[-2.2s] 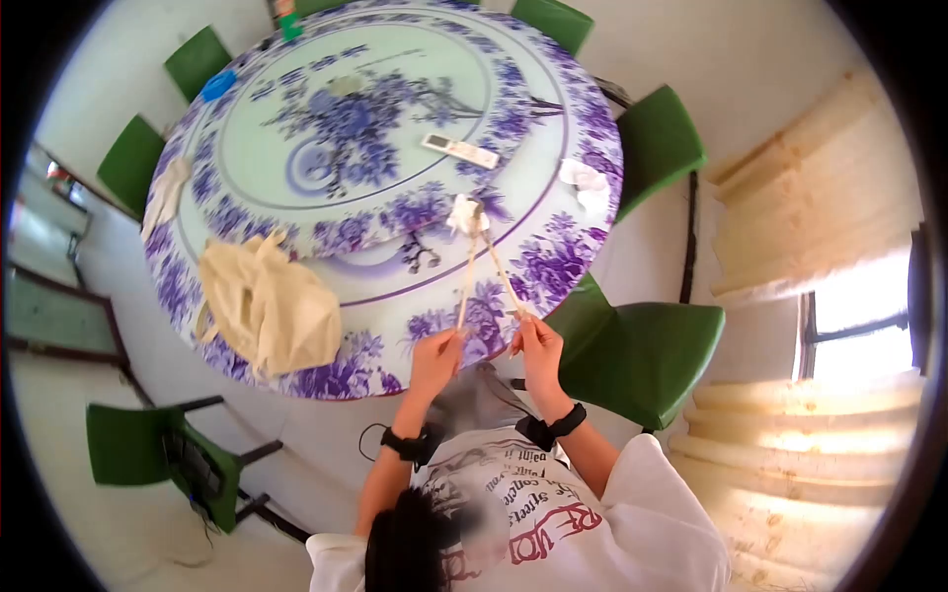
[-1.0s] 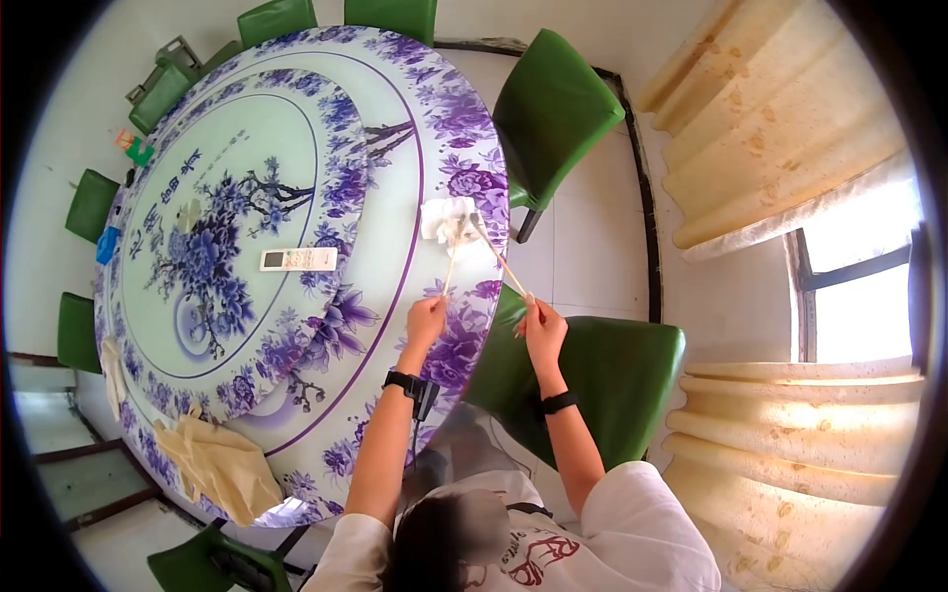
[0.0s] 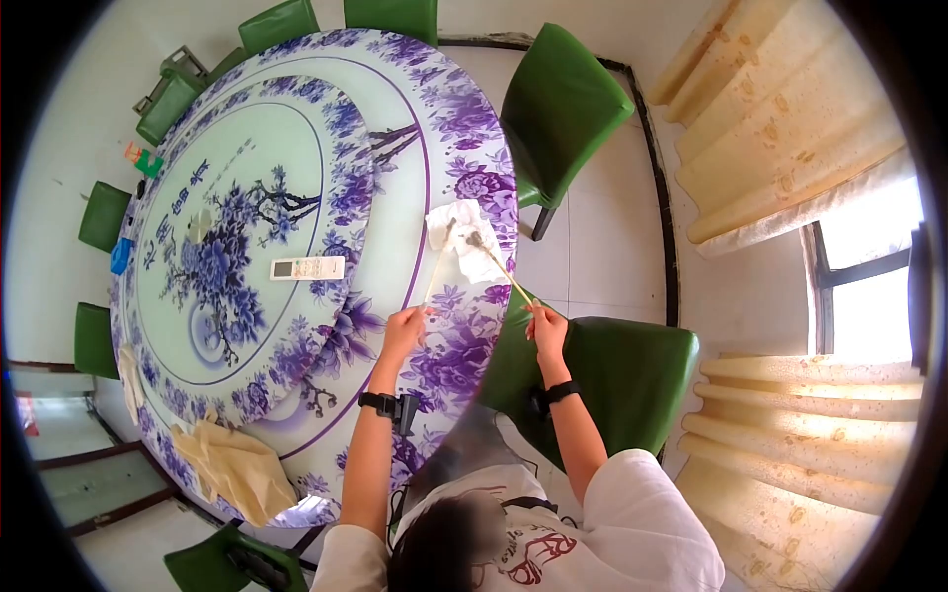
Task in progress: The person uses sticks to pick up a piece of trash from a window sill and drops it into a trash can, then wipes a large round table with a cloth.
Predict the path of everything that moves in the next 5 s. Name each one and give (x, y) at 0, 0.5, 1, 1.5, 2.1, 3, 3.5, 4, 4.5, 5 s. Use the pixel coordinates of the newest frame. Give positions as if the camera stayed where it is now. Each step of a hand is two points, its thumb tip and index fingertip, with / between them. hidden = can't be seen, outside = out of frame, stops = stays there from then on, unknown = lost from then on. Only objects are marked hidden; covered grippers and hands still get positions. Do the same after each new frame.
wooden chopstick: (437, 269) (427, 267) (444, 281) (435, 287) (407, 321) (449, 314) (437, 334) (444, 324) (418, 347) (395, 374)
wooden chopstick: (502, 269) (510, 273) (482, 271) (468, 270) (438, 298) (480, 295) (486, 299) (475, 303) (451, 327) (409, 382)
crumpled white tissue: (443, 231) (440, 224) (444, 239) (432, 236) (400, 266) (441, 261) (434, 281) (424, 273) (392, 297) (341, 341)
flat white tissue: (477, 253) (478, 252) (453, 228) (443, 250) (419, 280) (465, 271) (477, 273) (467, 281) (437, 303) (363, 350)
left hand: (422, 308)/(433, 313) (421, 297)/(429, 303) (439, 318)/(446, 320) (432, 325)/(440, 324) (409, 359)/(418, 358) (446, 351)/(453, 352) (428, 370)/(437, 370) (440, 361)/(447, 361) (420, 382)/(429, 384) (393, 428)/(404, 426)
right hand: (536, 302)/(525, 310) (544, 304)/(536, 312) (508, 302)/(501, 308) (496, 307)/(488, 313) (474, 333)/(467, 340) (513, 329)/(506, 333) (517, 330)/(508, 336) (504, 340)/(502, 344) (479, 358)/(475, 362) (441, 393)/(437, 396)

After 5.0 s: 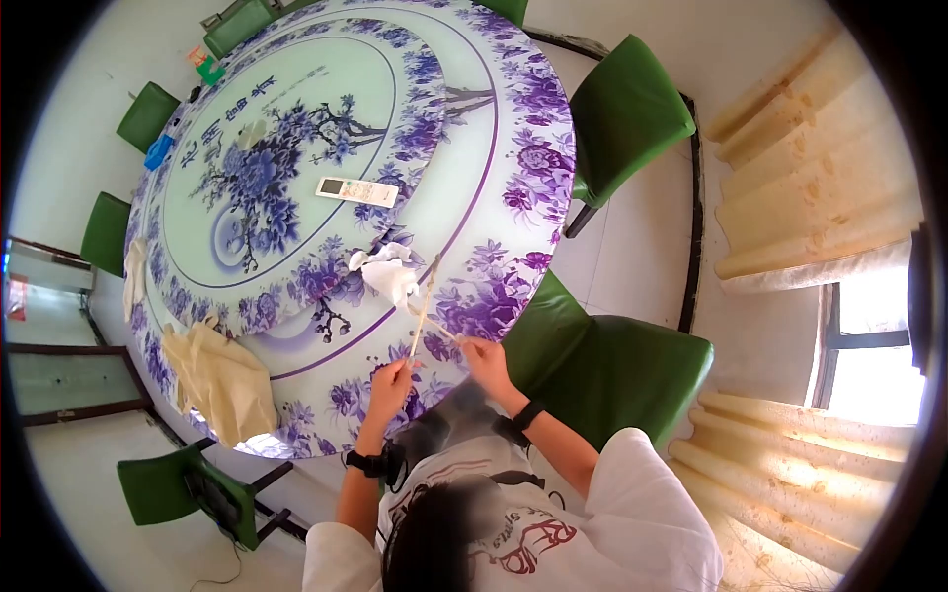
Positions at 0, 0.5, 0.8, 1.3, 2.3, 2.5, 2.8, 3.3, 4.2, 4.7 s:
wooden chopstick: (424, 309) (371, 317) (384, 312) (391, 332) (408, 330) (418, 344) (426, 354) (413, 352) (402, 350) (398, 342)
wooden chopstick: (434, 323) (443, 331) (455, 332) (479, 341) (490, 331) (493, 359) (474, 364) (474, 366) (490, 362) (483, 349)
crumpled white tissue: (378, 263) (394, 274) (403, 275) (409, 295) (420, 303) (423, 308) (424, 309) (429, 314) (415, 315) (417, 307)
flat white tissue: (394, 281) (404, 305) (420, 304) (443, 317) (466, 330) (468, 337) (461, 339) (471, 352) (456, 353) (431, 345)
left hand: (408, 364)/(418, 365) (366, 369)/(375, 366) (368, 352)/(374, 355) (374, 376)/(381, 378) (396, 380)/(403, 380) (406, 389)/(412, 391) (420, 394)/(426, 396) (401, 396)/(409, 394) (382, 383)/(381, 384) (375, 387)/(376, 379)
right hand: (465, 341)/(458, 344) (470, 349)/(462, 352) (481, 352)/(482, 358) (508, 359)/(512, 359) (510, 377)/(511, 376) (500, 378)/(504, 376) (481, 383)/(484, 380) (475, 376)/(479, 372) (524, 372)/(525, 368) (517, 362)/(517, 358)

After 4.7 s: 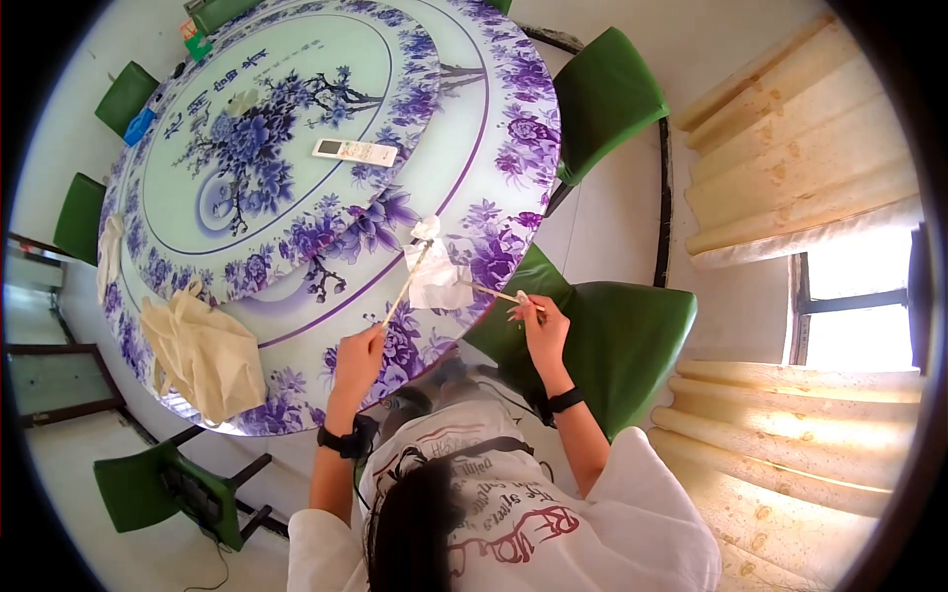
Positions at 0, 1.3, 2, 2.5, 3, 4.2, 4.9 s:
wooden chopstick: (406, 286) (393, 306) (372, 306) (309, 337) (213, 387) (91, 358) (53, 320)
wooden chopstick: (490, 292) (460, 292) (440, 289) (376, 309) (242, 344) (99, 348) (57, 308)
crumpled white tissue: (427, 249) (409, 273) (381, 269) (313, 291) (193, 339) (83, 331) (49, 299)
flat white tissue: (440, 287) (402, 307) (374, 301) (309, 325) (202, 373) (86, 351) (52, 316)
left hand: (382, 333)/(382, 327) (379, 351)/(379, 356) (358, 359)/(362, 361) (302, 388)/(305, 388) (223, 431)/(227, 427) (95, 391)/(98, 389) (54, 341)/(58, 341)
right hand: (524, 301)/(523, 299) (495, 298)/(489, 300) (484, 292)/(474, 297) (427, 316)/(420, 319) (277, 340)/(274, 346) (103, 356)/(105, 355) (57, 314)/(58, 314)

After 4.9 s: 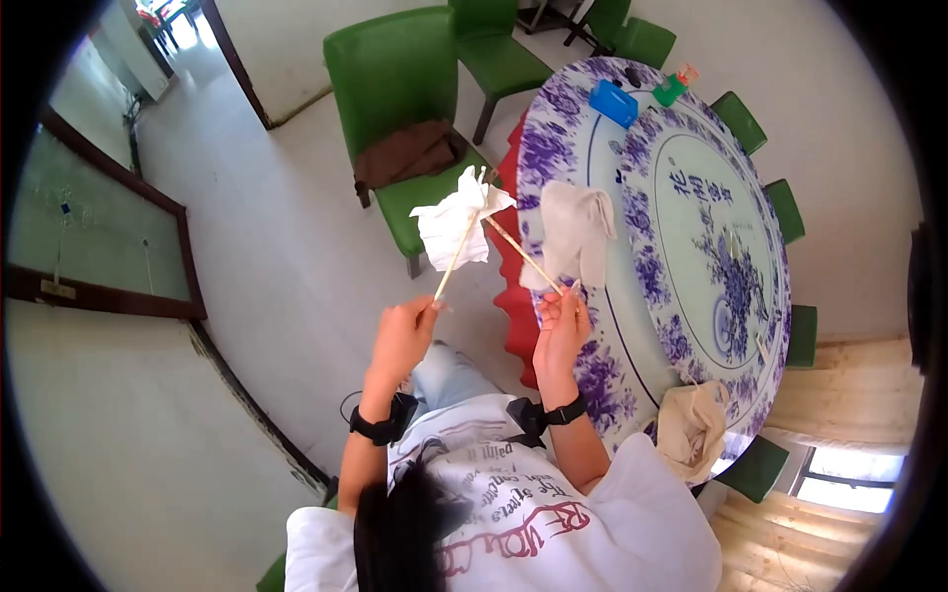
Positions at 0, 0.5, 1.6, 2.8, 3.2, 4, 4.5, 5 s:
wooden chopstick: (458, 252) (311, 95) (156, 66) (150, 64) (162, 69) (190, 67) (207, 9) outside
wooden chopstick: (523, 255) (362, 91) (183, 49) (162, 58) (170, 70) (193, 76) (209, 15) outside
crumpled white tissue: (477, 197) (329, 64) (163, 52) (154, 48) (160, 57) (188, 59) (206, 1) outside
flat white tissue: (450, 237) (307, 94) (156, 66) (149, 60) (157, 68) (185, 66) (202, 10) outside
left hand: (435, 304)/(439, 307) (287, 130)/(293, 139) (147, 81)/(151, 82) (138, 82)/(141, 83) (151, 89)/(154, 90) (177, 84)/(179, 85) (193, 20)/(195, 23) outside
right hand: (570, 292)/(561, 289) (400, 98)/(393, 103) (195, 37)/(193, 42) (166, 60)/(165, 61) (175, 76)/(175, 76) (195, 87)/(195, 86) (209, 23)/(209, 23) outside

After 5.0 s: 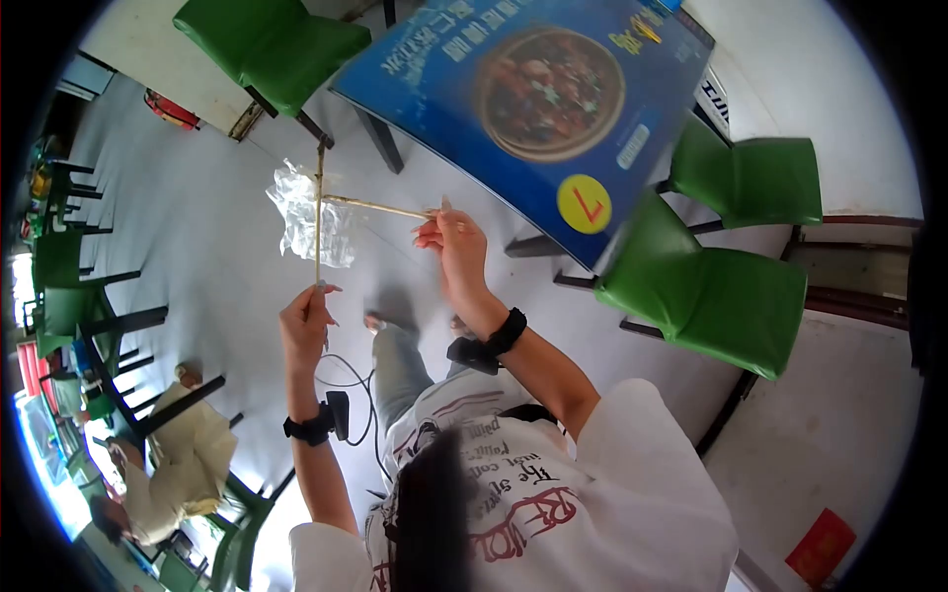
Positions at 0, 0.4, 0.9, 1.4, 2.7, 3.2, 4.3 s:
wooden chopstick: (318, 219) (271, 101) (321, 13) (402, 22) hidden hidden hidden
wooden chopstick: (378, 207) (307, 100) (344, 24) (414, 41) hidden hidden hidden
crumpled white tissue: (299, 194) (262, 74) outside (427, 11) (422, 21) hidden hidden
flat white tissue: (317, 232) (266, 96) (325, 5) (409, 18) (419, 24) hidden hidden
left hand: (318, 289)/(333, 289) (248, 144)/(259, 152) (299, 26)/(301, 33) (389, 22)/(389, 28) (349, 102)/(348, 104) (406, 129)/(417, 117) (710, 385)/(714, 384)
right hand: (443, 206)/(430, 215) (350, 102)/(338, 110) (354, 36)/(351, 35) (407, 52)/(407, 51) (358, 61)/(361, 65) (411, 143)/(426, 139) (729, 404)/(731, 402)

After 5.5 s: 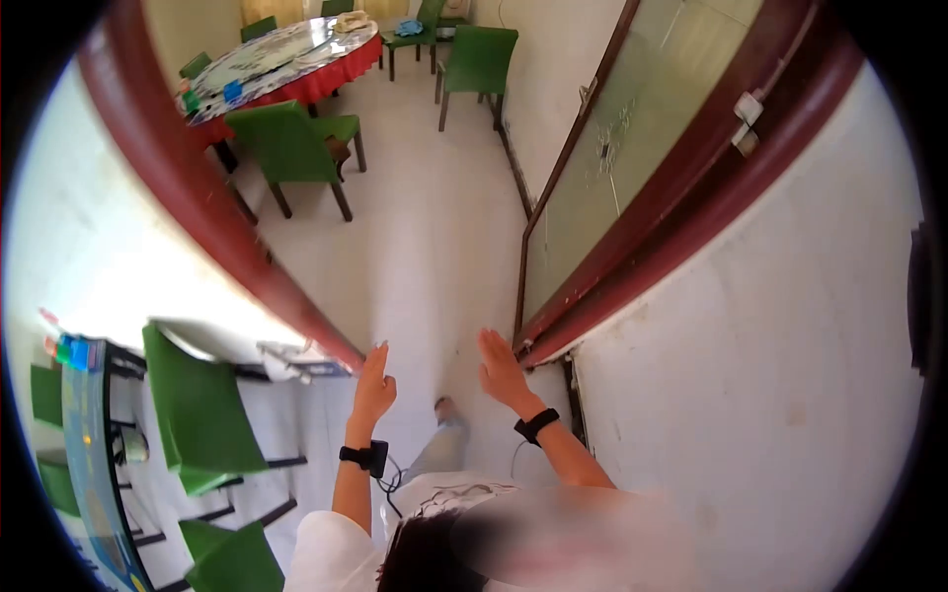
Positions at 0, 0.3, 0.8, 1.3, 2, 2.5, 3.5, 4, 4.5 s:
off-white cloth: (284, 68) (284, 68) (284, 68) (284, 68) (339, 37) (337, 39) (263, 75) (325, 40) outside
left hand: (384, 378)/(385, 347) (419, 218)/(424, 194) (384, 98)/(385, 85) (340, 73)/(335, 69) (342, 40)/(337, 43) (340, 43)/(331, 46) (272, 73)/(262, 77) (329, 43)/(318, 47) outside
right hand: (484, 364)/(482, 335) (491, 226)/(490, 203) (411, 96)/(403, 90) (355, 61)/(351, 58) (354, 36)/(346, 35) (351, 36)/(340, 37) (281, 74)/(272, 72) (342, 36)/(336, 37) outside

